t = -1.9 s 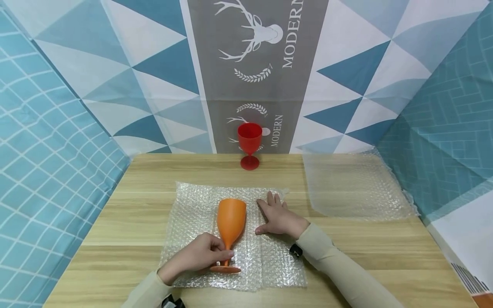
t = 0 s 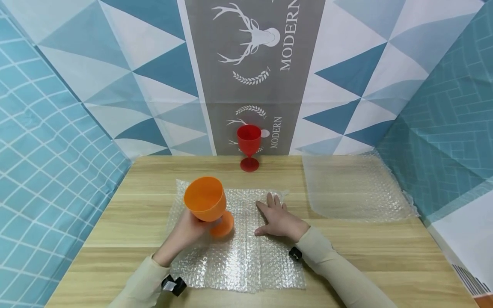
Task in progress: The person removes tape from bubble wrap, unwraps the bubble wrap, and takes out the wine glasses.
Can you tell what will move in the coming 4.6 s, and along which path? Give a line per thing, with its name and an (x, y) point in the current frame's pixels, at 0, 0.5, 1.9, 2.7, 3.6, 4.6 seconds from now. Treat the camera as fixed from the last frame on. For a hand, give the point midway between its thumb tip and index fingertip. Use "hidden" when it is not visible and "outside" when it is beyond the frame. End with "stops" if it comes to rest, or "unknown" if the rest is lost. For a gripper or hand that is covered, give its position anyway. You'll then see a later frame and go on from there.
orange plastic wine glass: (209, 208) (211, 196) (213, 178) (215, 172) (218, 162) (220, 150)
left hand: (212, 215) (215, 210) (214, 190) (216, 186) (216, 176) (218, 161)

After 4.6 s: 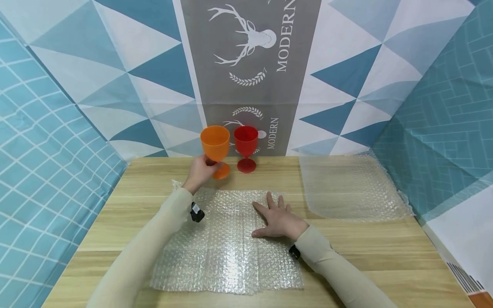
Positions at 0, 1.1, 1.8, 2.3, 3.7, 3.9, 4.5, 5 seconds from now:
left hand: (215, 163) (216, 166) (219, 164) (221, 162) (213, 156) (207, 159) (195, 188) (164, 201)

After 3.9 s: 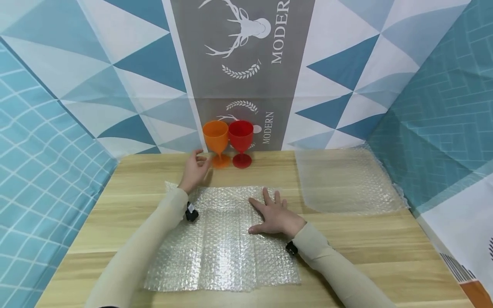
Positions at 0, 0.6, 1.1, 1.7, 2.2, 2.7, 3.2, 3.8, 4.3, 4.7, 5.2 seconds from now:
clear bubble wrap sheet: (225, 233) (225, 233) (225, 233) (225, 234) (225, 234) (224, 233) (221, 225) (221, 214) (231, 199) (248, 188) (277, 176)
left hand: (201, 155) (189, 186) (157, 200) (162, 249) (162, 258) (164, 254) (157, 251) (159, 239) (168, 221) (189, 210) (216, 201)

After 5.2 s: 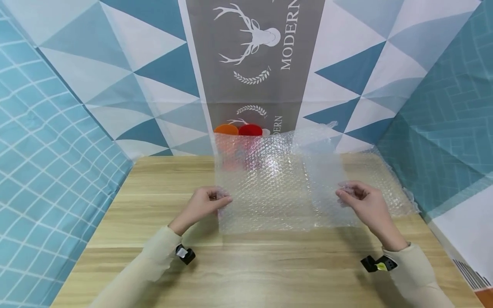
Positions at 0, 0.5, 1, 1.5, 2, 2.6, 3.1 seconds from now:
clear bubble wrap sheet: (286, 178) (310, 175) (320, 173) (328, 172) (341, 172) (351, 176) (356, 183)
left hand: (226, 201) (256, 193) (266, 190) (274, 191) (287, 190) (300, 191) (309, 187)
right hand: (336, 190) (358, 188) (366, 187) (377, 183) (393, 181) (401, 186) (411, 184)

